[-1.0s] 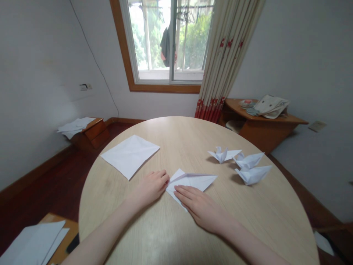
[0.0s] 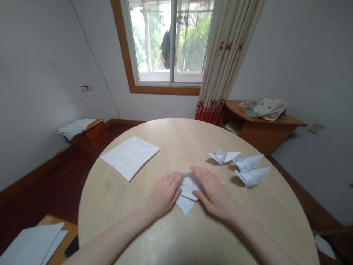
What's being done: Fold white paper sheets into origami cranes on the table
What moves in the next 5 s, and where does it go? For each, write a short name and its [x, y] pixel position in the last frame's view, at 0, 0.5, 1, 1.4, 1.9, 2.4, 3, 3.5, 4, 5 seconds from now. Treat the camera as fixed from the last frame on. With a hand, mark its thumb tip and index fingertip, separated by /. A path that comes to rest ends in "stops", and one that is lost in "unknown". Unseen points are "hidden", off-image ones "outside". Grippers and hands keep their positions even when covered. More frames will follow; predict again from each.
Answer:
left hand: [181, 189]/[186, 176] [177, 193]/[186, 183] [180, 195]/[181, 185] [176, 193]/[181, 181] [182, 198]/[184, 182] [182, 202]/[185, 191] [185, 197]/[186, 200] [183, 193]/[183, 198] [183, 192]/[182, 196] [176, 195]/[181, 197]
right hand: [195, 188]/[188, 169] [194, 193]/[187, 174] [187, 196]/[183, 180] [184, 195]/[180, 178] [187, 193]/[185, 174] [189, 202]/[184, 179] [191, 201]/[184, 195] [191, 192]/[190, 196] [191, 191]/[189, 193] [196, 192]/[188, 179]

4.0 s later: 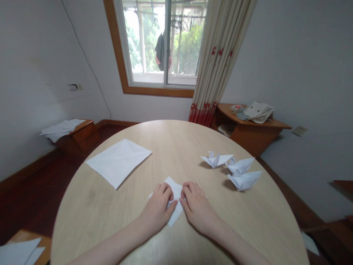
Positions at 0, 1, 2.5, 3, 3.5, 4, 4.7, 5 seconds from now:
left hand: [175, 199]/[174, 203] [168, 202]/[173, 204] [175, 205]/[179, 201] [173, 201]/[175, 198] [177, 209]/[173, 196] [174, 207]/[173, 192] [166, 199]/[176, 198] [167, 200]/[177, 198]
right hand: [183, 197]/[181, 199] [189, 198]/[181, 183] [184, 202]/[175, 190] [181, 204]/[175, 200] [183, 204]/[176, 203] [184, 203]/[177, 206] [184, 205]/[177, 207] [184, 206]/[177, 203]

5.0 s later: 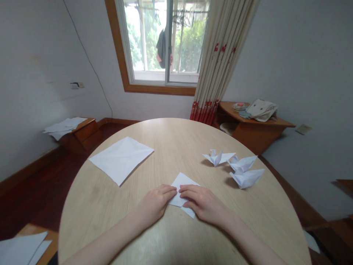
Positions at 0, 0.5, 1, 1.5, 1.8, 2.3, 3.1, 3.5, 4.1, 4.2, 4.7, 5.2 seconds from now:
left hand: [169, 197]/[179, 195] [177, 202]/[177, 200] [175, 195]/[178, 197] [175, 194]/[179, 194] [175, 195]/[175, 191] [173, 199]/[175, 191] [171, 200]/[178, 194] [170, 201]/[176, 199] [167, 197]/[176, 196] [166, 196]/[175, 195] [167, 196]/[175, 194] [164, 188]/[172, 180]
right hand: [186, 203]/[179, 200] [183, 195]/[179, 199] [181, 193]/[178, 196] [183, 194]/[180, 193] [183, 191]/[179, 193] [188, 193]/[181, 194] [191, 194]/[181, 193] [189, 195]/[174, 195] [182, 204]/[175, 195] [179, 207]/[175, 196] [177, 208]/[176, 196] [185, 197]/[178, 196]

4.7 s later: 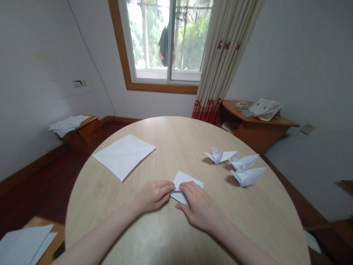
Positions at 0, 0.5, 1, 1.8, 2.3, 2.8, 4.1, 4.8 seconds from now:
partly folded white origami paper: [182, 188] [184, 186] [186, 176] [182, 192] [182, 196] [182, 197] stops
left hand: [169, 192]/[177, 190] [166, 184]/[173, 176] [166, 180]/[168, 171] [172, 187]/[180, 179] [174, 186]/[178, 184] [174, 191]/[178, 187] [176, 210]/[178, 192] [176, 225]/[179, 192]
right hand: [178, 203]/[177, 192] [186, 193]/[179, 192] [193, 182]/[186, 180] [185, 185]/[181, 184] [186, 184]/[185, 188] [189, 189]/[186, 189] [186, 211]/[181, 191] [189, 227]/[179, 191]

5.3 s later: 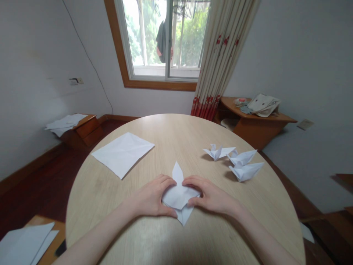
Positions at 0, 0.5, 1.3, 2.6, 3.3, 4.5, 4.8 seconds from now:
left hand: [176, 219]/[179, 187] [171, 202]/[179, 192] [169, 188]/[177, 184] [167, 183]/[170, 177] [169, 190]/[179, 193] [169, 188]/[169, 191] [169, 188]/[168, 191]
right hand: [185, 205]/[181, 187] [185, 199]/[181, 192] [188, 186]/[180, 186] [190, 184]/[182, 177] [188, 189]/[178, 191] [191, 189]/[188, 197] [190, 188]/[189, 197]

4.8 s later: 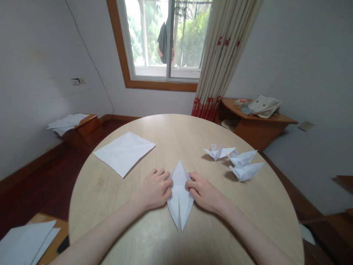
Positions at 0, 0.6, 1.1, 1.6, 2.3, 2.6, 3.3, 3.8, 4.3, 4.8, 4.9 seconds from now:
partly folded white origami paper: [180, 194] [181, 190] [182, 190] [184, 185] [183, 183] [182, 184] [181, 182] [179, 180] stops
left hand: [170, 187]/[169, 190] [167, 186]/[171, 187] [169, 183]/[175, 180] [186, 206]/[178, 199] [180, 199]/[177, 194] [179, 198]/[176, 193] [172, 189]/[182, 190] [166, 183]/[176, 184] [172, 190]/[177, 189] [171, 195]/[179, 190] [171, 196]/[179, 190]
right hand: [190, 187]/[189, 196] [197, 192]/[190, 196] [197, 195]/[191, 195] [196, 193]/[194, 196] [190, 188]/[190, 190] [188, 185]/[188, 187] [187, 186]/[184, 185] [186, 188]/[180, 189] [186, 192]/[180, 190] [193, 190]/[188, 189] [193, 189]/[188, 189]

